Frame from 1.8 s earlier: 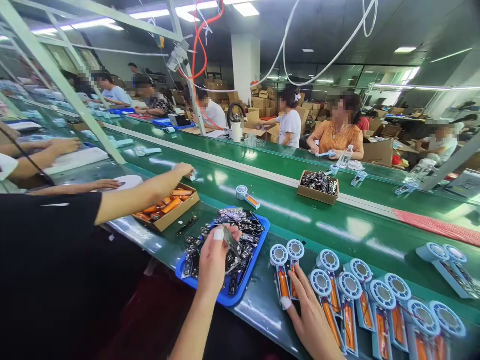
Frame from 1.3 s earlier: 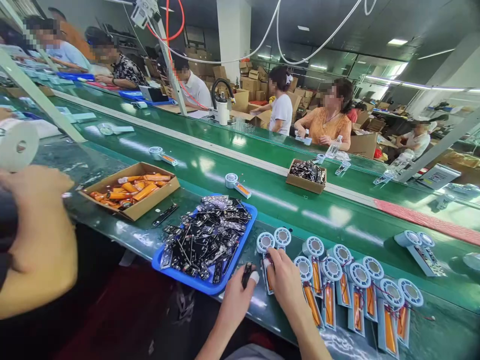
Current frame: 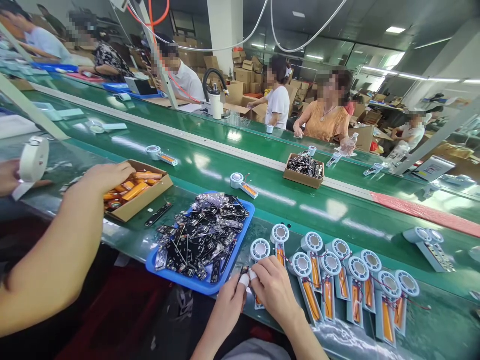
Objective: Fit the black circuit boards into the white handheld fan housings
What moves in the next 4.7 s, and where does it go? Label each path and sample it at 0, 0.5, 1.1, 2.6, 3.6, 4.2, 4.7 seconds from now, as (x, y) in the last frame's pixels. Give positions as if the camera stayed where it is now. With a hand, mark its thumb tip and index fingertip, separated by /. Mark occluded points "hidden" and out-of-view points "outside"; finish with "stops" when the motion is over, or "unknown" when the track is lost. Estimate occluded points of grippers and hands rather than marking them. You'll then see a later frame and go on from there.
black circuit board: (243, 274) (251, 275) (252, 277) (246, 269) (249, 274) (247, 272) (241, 282)
left hand: (251, 275)/(250, 289) (244, 286)/(256, 281) (246, 285)/(256, 287) (253, 277)/(253, 282) (243, 276)/(251, 273) (244, 275)/(248, 265) (242, 283)/(252, 269)

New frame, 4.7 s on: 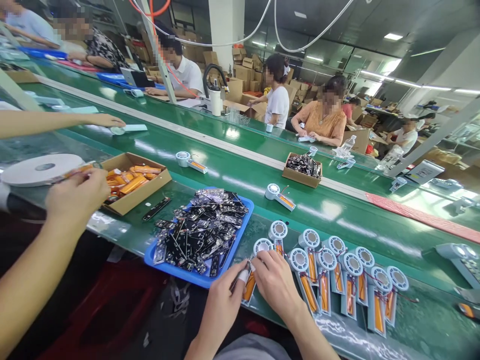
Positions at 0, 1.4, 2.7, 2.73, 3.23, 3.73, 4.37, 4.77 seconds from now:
pale blue-white fan housing: (256, 267) (258, 271) (256, 270) (256, 271) (263, 273) (256, 275) (248, 262) (254, 260)
black circuit board: (239, 276) (241, 270) (243, 275) (243, 275) (252, 285) (262, 297) (271, 286) (275, 273)
left hand: (241, 276)/(250, 264) (230, 284)/(250, 270) (240, 276)/(253, 269) (240, 277)/(253, 269) (245, 276)/(255, 271) (253, 258)/(265, 266) (250, 258)/(251, 252) (258, 264)/(253, 251)
right hand: (255, 264)/(251, 270) (260, 267)/(255, 263) (256, 267)/(245, 267) (256, 267)/(245, 268) (255, 270)/(251, 267) (254, 281)/(251, 290) (266, 262)/(263, 263) (265, 273)/(265, 263)

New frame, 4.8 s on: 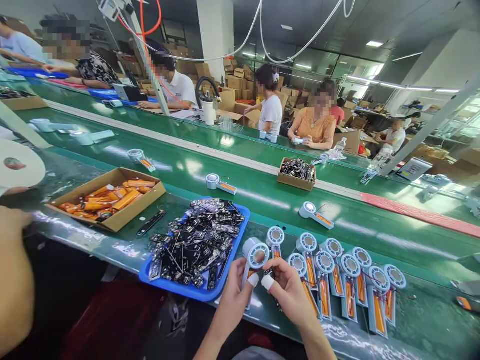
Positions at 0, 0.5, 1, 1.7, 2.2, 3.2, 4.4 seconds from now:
pale blue-white fan housing: (252, 268) (250, 263) (257, 277) (262, 275) (256, 270) (260, 279) (254, 269)
black circuit board: (272, 280) (272, 290) (271, 300) (269, 286) (264, 285) (265, 288) (256, 286)
left hand: (255, 272)/(251, 259) (251, 267)/(244, 258) (251, 273)/(254, 262) (256, 271)/(255, 265) (252, 269)/(250, 263) (259, 269)/(260, 263) (250, 270)/(252, 266)
right hand: (262, 281)/(262, 270) (273, 276)/(268, 279) (264, 273)/(265, 303) (271, 291)/(266, 268) (263, 287)/(259, 264) (271, 297)/(263, 272) (250, 298)/(254, 267)

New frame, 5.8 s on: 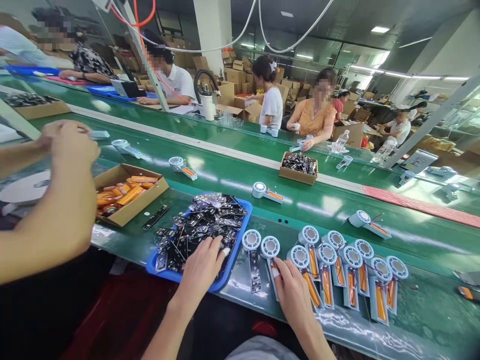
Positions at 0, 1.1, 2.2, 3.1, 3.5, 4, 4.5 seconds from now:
pale blue-white fan housing: (273, 264) (272, 261) (271, 275) (271, 272) (268, 269) (269, 256) (276, 275)
right hand: (281, 271)/(272, 260) (276, 276)/(263, 268) (270, 278)/(261, 277) (270, 277)/(263, 280) (270, 280)/(268, 286) (267, 286)/(264, 280) (292, 285)/(282, 265)

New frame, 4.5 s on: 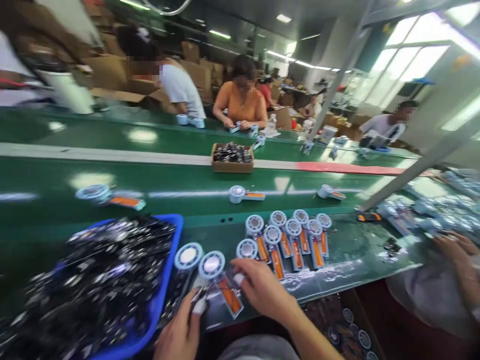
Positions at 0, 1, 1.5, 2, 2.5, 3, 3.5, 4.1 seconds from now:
pale blue-white fan housing: (221, 283) (207, 290) stops
black circuit board: (201, 296) (198, 306) (192, 309) (191, 315) (183, 315) (194, 308) (193, 306) (197, 304)
left hand: (192, 312)/(199, 296) (189, 310)/(202, 299) (194, 306)/(195, 292) (192, 315)/(203, 294) (193, 309)/(203, 295) (189, 314)/(202, 287) (187, 323)/(212, 288) (190, 315)/(199, 290)
right hand: (241, 282)/(226, 269) (209, 292)/(196, 300) (213, 288)/(201, 293) (214, 288)/(209, 296) (211, 286)/(199, 293) (219, 294)/(208, 302) (211, 288)/(205, 291) (214, 285)/(204, 293)

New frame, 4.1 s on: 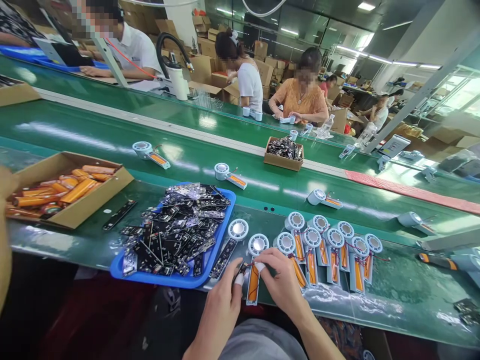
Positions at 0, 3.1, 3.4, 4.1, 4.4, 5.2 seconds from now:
pale blue-white fan housing: (256, 266) (252, 256) (255, 253) (252, 259) (251, 261) (253, 254)
black circuit board: (241, 272) (272, 283) (270, 284) (263, 270) stops
left hand: (235, 278)/(243, 261) (255, 265)/(252, 247) (258, 261)/(254, 246) (249, 260)/(251, 250) (245, 260)/(253, 254) (250, 257)/(250, 245)
right hand: (259, 263)/(250, 266) (264, 259)/(262, 253) (263, 269)/(261, 257) (268, 276)/(264, 278) (257, 279)/(257, 292) (261, 258)/(259, 265)

